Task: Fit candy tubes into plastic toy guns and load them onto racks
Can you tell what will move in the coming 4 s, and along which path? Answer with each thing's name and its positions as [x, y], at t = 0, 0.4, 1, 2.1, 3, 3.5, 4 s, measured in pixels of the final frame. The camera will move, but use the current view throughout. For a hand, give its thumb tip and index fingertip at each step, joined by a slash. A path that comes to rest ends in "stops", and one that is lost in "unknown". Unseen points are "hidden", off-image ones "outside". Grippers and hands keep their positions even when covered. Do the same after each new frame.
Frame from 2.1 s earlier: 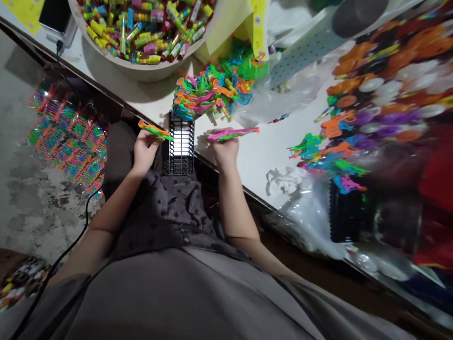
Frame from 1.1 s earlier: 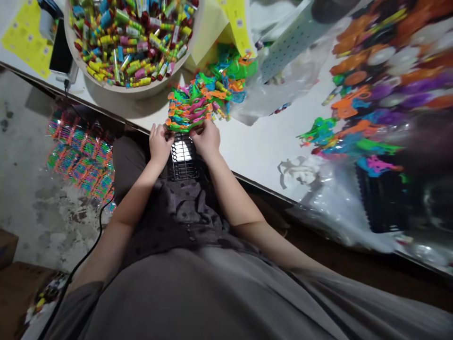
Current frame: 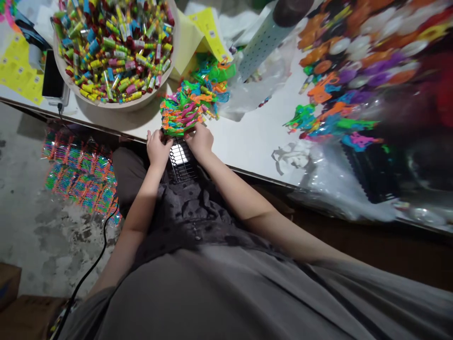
pink and green toy gun: [189, 128] [189, 126] [187, 127] [177, 120] hidden hidden hidden
blue and green toy gun: hidden hidden hidden [223, 128] [166, 152] [157, 154] [156, 144]
green toy gun with orange dart: hidden hidden hidden [190, 133] [190, 133] [192, 135] [199, 138]
left hand: [169, 138]/[166, 139] [168, 137]/[167, 134] [167, 136]/[165, 137] [159, 157]/[160, 155] [179, 153]/[185, 152] [163, 160]/[167, 158] [162, 148]/[156, 148]
right hand: [184, 132]/[186, 128] [185, 133]/[186, 128] [183, 132]/[184, 127] [240, 134]/[237, 146] [206, 148]/[199, 143] [200, 138]/[199, 137] [183, 139]/[187, 140]

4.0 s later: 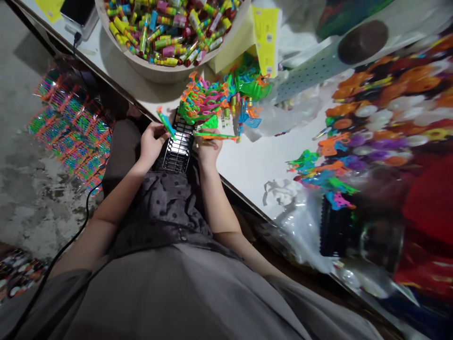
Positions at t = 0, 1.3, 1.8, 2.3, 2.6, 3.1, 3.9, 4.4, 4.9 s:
blue and green toy gun: [167, 123] [190, 122] [190, 121] [188, 122] [187, 118] [183, 117] [183, 112] hidden hidden
green toy gun with orange dart: [212, 135] [210, 126] [209, 124] [209, 121] [209, 119] [207, 119] [199, 114] hidden hidden
green toy gun: hidden hidden hidden hidden hidden hidden [225, 144] [166, 125] [171, 120]
blue toy gun with orange dart: [250, 117] [250, 117] [250, 117] [250, 117] [250, 117] [250, 117] [250, 117] [252, 111] [263, 108]
left hand: [170, 131]/[164, 129] [182, 124]/[180, 117] [182, 126]/[183, 117] [179, 128]/[181, 118] [179, 125]/[179, 116] [174, 124]/[175, 115] [183, 160]/[187, 152] [167, 133]/[163, 131] [172, 125]/[166, 122]
right hand: [195, 131]/[197, 134] [199, 126]/[208, 121] [202, 128]/[204, 133] unknown

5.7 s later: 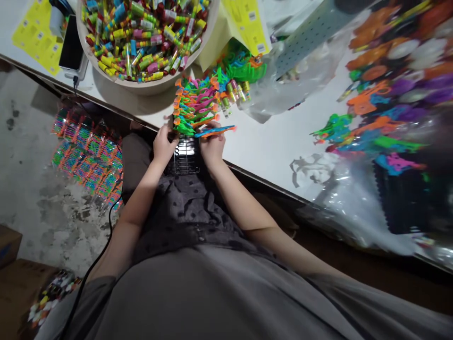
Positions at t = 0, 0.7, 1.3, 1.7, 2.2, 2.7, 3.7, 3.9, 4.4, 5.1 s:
blue toy gun with orange dart: [214, 131] [205, 128] [210, 126] [206, 126] [205, 126] hidden hidden hidden hidden hidden
orange and blue toy gun: hidden hidden hidden hidden hidden [265, 99] [176, 157] [174, 156] [168, 163] [161, 159]
green and blue toy gun: hidden hidden hidden hidden hidden [220, 146] [220, 146] [220, 146] [220, 146] [237, 147]
left hand: [178, 136]/[174, 133] [177, 137]/[176, 132] [178, 139]/[175, 133] [177, 137]/[173, 131] [162, 157]/[162, 151] [176, 163]/[169, 148] [170, 162]/[175, 154] [171, 162]/[178, 157] [185, 173]/[180, 170] [159, 172]/[151, 169]
right hand: [201, 131]/[204, 124] [199, 133]/[202, 122] [197, 135]/[200, 137] [208, 125]/[208, 117] [233, 125]/[233, 123] [275, 118]/[274, 122] [184, 178]/[183, 175] [186, 177]/[185, 174] [179, 184]/[174, 177] [246, 150]/[246, 145]

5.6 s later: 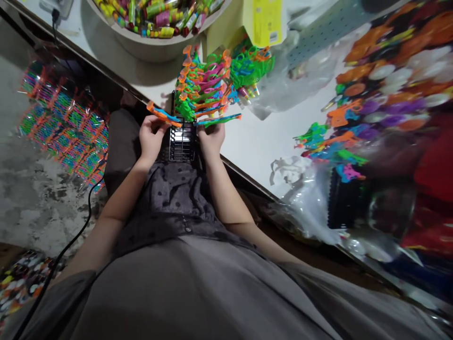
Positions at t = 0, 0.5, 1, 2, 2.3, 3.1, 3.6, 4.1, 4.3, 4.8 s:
orange and blue toy gun: [164, 115] [152, 112] [174, 123] [180, 108] [179, 108] [169, 114] [173, 108] hidden hidden hidden
green and blue toy gun: [218, 120] [222, 119] [211, 124] [203, 108] [204, 106] [190, 115] [192, 107] hidden hidden hidden
pink and blue toy gun: hidden hidden hidden hidden hidden [213, 90] [217, 87] [235, 106] [253, 113] [265, 111]
blue toy gun with pink dart: hidden hidden hidden hidden hidden hidden hidden [245, 104] [262, 112] [292, 95]
left hand: [169, 123]/[162, 118] [166, 115]/[159, 111] [174, 124]/[170, 119] [178, 115]/[173, 108] [178, 117]/[175, 110] [172, 114]/[165, 119] [169, 120]/[169, 119] [165, 142]/[171, 141] [172, 149]/[178, 145] [173, 145]/[177, 146]
right hand: [199, 122]/[205, 119] [202, 120]/[202, 113] [196, 123]/[198, 117] [194, 107]/[197, 113] [193, 108]/[191, 111] [189, 116]/[189, 113] [204, 115]/[205, 110] [239, 124]/[240, 123] [256, 129]/[256, 131] [259, 129]/[257, 132]

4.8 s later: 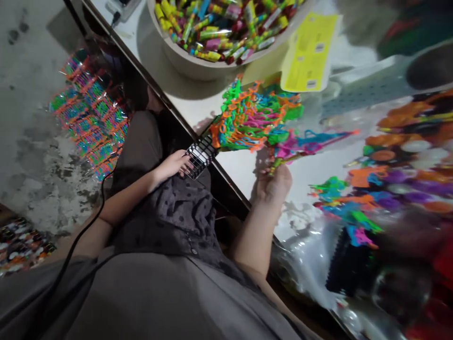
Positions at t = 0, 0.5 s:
black plastic slotted rack: [199, 155] [215, 146]
left hand: [188, 156]/[192, 157] [208, 154]/[207, 154]

